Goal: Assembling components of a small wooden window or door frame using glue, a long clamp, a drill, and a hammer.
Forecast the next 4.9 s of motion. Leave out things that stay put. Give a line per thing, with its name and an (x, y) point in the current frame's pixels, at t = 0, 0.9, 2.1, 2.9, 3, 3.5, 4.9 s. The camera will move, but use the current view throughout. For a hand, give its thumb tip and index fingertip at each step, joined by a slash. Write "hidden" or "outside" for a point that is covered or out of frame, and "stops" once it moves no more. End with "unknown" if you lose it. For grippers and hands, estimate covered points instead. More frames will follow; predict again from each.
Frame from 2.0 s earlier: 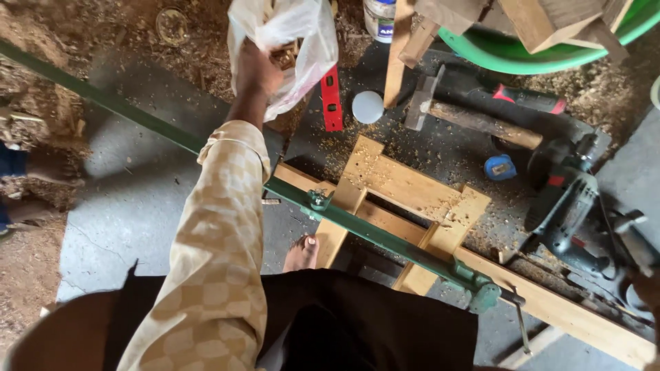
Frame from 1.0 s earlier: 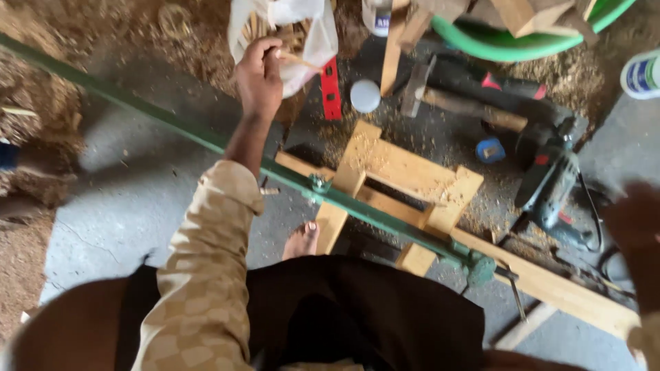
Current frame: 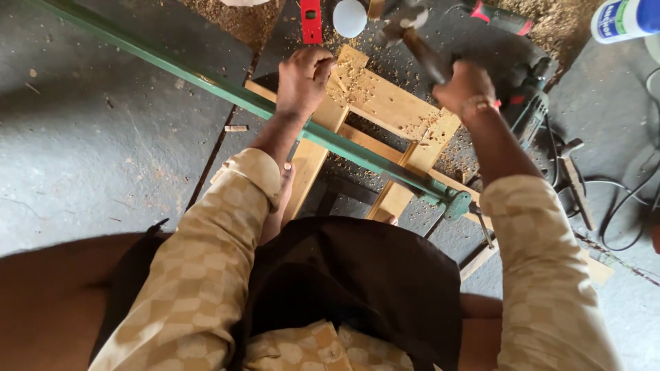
heavy hammer with wooden handle: (421, 49) (376, 99) (371, 91) (437, 90) (406, 95) (411, 111) (424, 119)
left hand: (330, 58)/(330, 59) (343, 76)/(341, 75) (347, 80)/(346, 74) (307, 58)/(311, 54) (306, 46)/(309, 53) (324, 39)/(325, 53) (325, 49)/(324, 67)
right hand: (438, 91)/(450, 81) (387, 132)/(400, 112) (387, 125)/(400, 110) (417, 130)/(426, 117) (409, 129)/(415, 119) (395, 129)/(402, 115) (406, 133)/(412, 119)

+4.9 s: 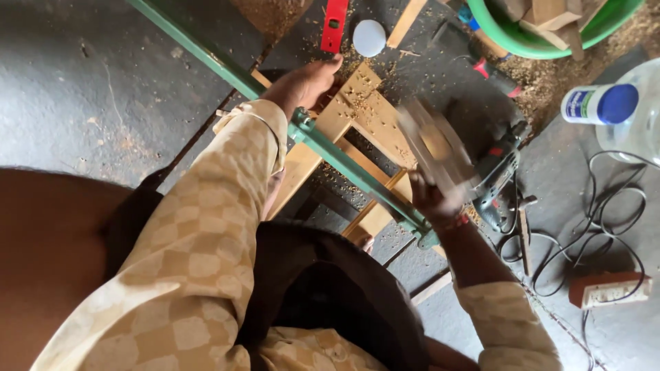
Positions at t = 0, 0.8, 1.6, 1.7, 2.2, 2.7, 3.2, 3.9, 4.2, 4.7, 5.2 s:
heavy hammer with wooden handle: (435, 157) (386, 118) (390, 146) (379, 134) (406, 147) (407, 147) (406, 150) (433, 132) (456, 113) (441, 108) (441, 109)
left hand: (342, 61)/(333, 77) (336, 60)/(328, 74) (337, 64)/(336, 83) (337, 68)/(339, 87) (352, 76)/(360, 102) (355, 84)/(363, 100) (353, 76)/(358, 89) (358, 79)/(350, 93) (345, 108)/(339, 94) (332, 122)/(322, 116) (330, 119)/(318, 116)
right hand: (404, 163)/(413, 151) (382, 147)/(394, 135) (382, 157)/(395, 143) (381, 159)/(393, 147) (393, 173)/(399, 175) (392, 174)/(398, 176) (393, 175)/(398, 176) (418, 141)/(412, 149) (444, 98)/(436, 119) (461, 110)/(476, 106) (474, 110)/(484, 108)

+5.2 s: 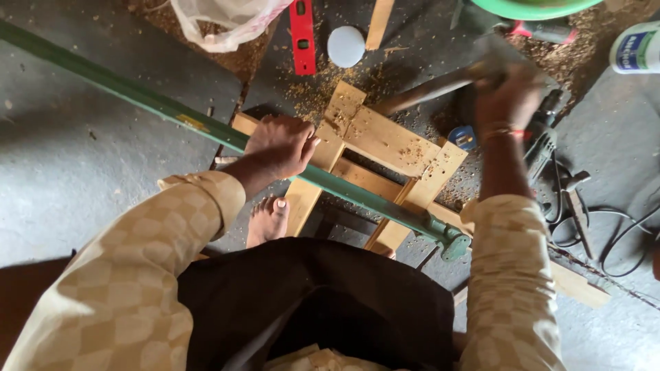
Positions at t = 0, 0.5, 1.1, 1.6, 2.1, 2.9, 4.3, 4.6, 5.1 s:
heavy hammer with wooden handle: (452, 82) (434, 86) (434, 90) (462, 88) (421, 90) (488, 60) (404, 92) (402, 92) (415, 79)
left hand: (317, 140)/(304, 139) (318, 138)/(304, 137) (315, 136)/(300, 137) (316, 138)/(302, 137) (310, 133)/(303, 123) (315, 132)/(306, 127) (319, 134)/(305, 143) (314, 133)/(304, 132) (311, 134)/(306, 133)
right hand: (492, 75)/(505, 70) (470, 83)/(490, 82) (458, 85)/(487, 76) (490, 66)/(511, 61) (435, 71)/(463, 60) (520, 52)/(535, 48) (420, 73)/(434, 70) (416, 78)/(432, 73) (410, 67)/(439, 62)

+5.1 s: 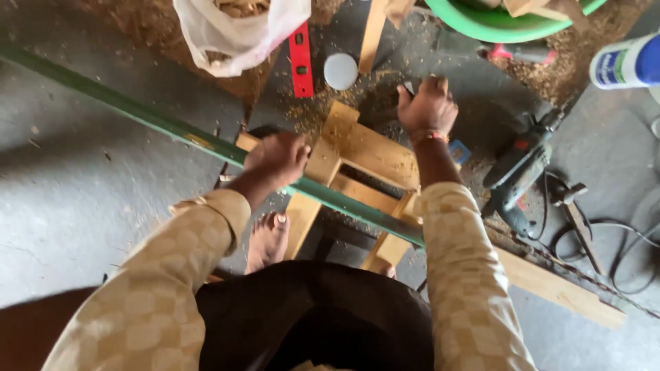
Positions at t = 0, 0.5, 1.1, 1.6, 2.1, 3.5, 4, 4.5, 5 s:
heavy hammer with wooden handle: (406, 95) (401, 107) (411, 103) (408, 100) (449, 102) (446, 216) (417, 178) (379, 154) (384, 153)
left hand: (308, 145)/(304, 144) (310, 143)/(302, 144) (342, 108)/(336, 91) (357, 104)/(350, 104) (366, 111)/(358, 97) (239, 160)/(236, 141) (250, 155)/(249, 137) (243, 101)/(241, 89) (248, 2)/outside
right hand: (401, 84)/(428, 79) (403, 83)/(428, 80) (403, 124)/(430, 96) (407, 116)/(430, 90) (466, 103)/(495, 94) (371, 169)/(369, 161) (375, 159)/(372, 154) (381, 163)/(393, 158) (376, 157)/(388, 144)

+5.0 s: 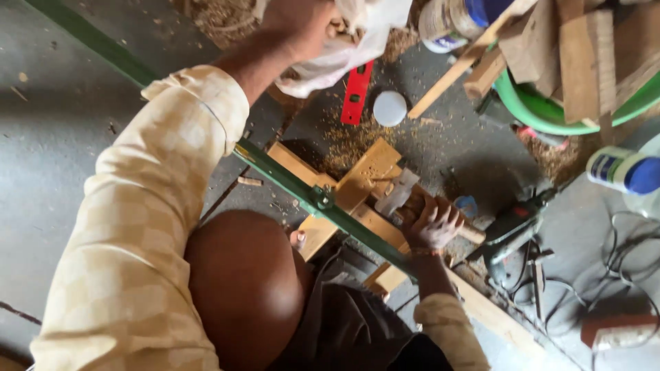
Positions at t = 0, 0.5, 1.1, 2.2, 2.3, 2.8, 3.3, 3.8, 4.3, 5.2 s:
heavy hammer with wooden handle: (421, 203) (420, 208) (414, 206) (435, 212) (428, 216) (414, 211) (425, 238) (428, 247) (405, 220) (423, 223)
thin wooden dowel peg: hidden (318, 19) (331, 60) (371, 176) (371, 176) (368, 174) (369, 168) stops
left hand: (332, 22)/(331, 15) (315, 7)/(314, 1) (330, 61)/(331, 52) (375, 171)/(378, 168) (374, 170)/(378, 169) (373, 168)/(375, 166) (366, 137)/(370, 153) (361, 133)/(368, 149) (361, 131)/(368, 144) (361, 138)/(370, 152)
right hand: (413, 205)/(426, 196) (412, 207)/(427, 199) (410, 203)/(426, 194) (427, 241)/(422, 242) (421, 242)/(417, 239) (406, 235)/(410, 226) (409, 241)/(412, 234) (421, 248)/(411, 234) (404, 240)/(411, 222) (405, 219)/(404, 221)

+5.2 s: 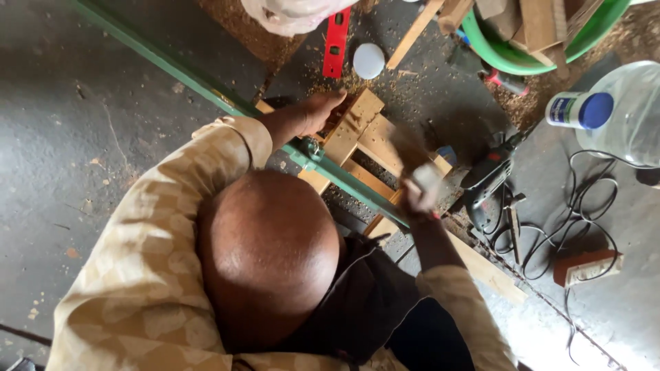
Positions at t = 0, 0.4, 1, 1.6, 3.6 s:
heavy hammer with wooden handle: (415, 167) (425, 167) (475, 121) (466, 132) (471, 134)
left hand: (345, 91)/(355, 107) (347, 91)/(355, 106) (320, 49)/(324, 45) outside outside
right hand: (397, 165)/(396, 168) (411, 169)/(405, 168) (464, 135)/(493, 137) (456, 144)/(474, 147) (458, 146)/(479, 149)

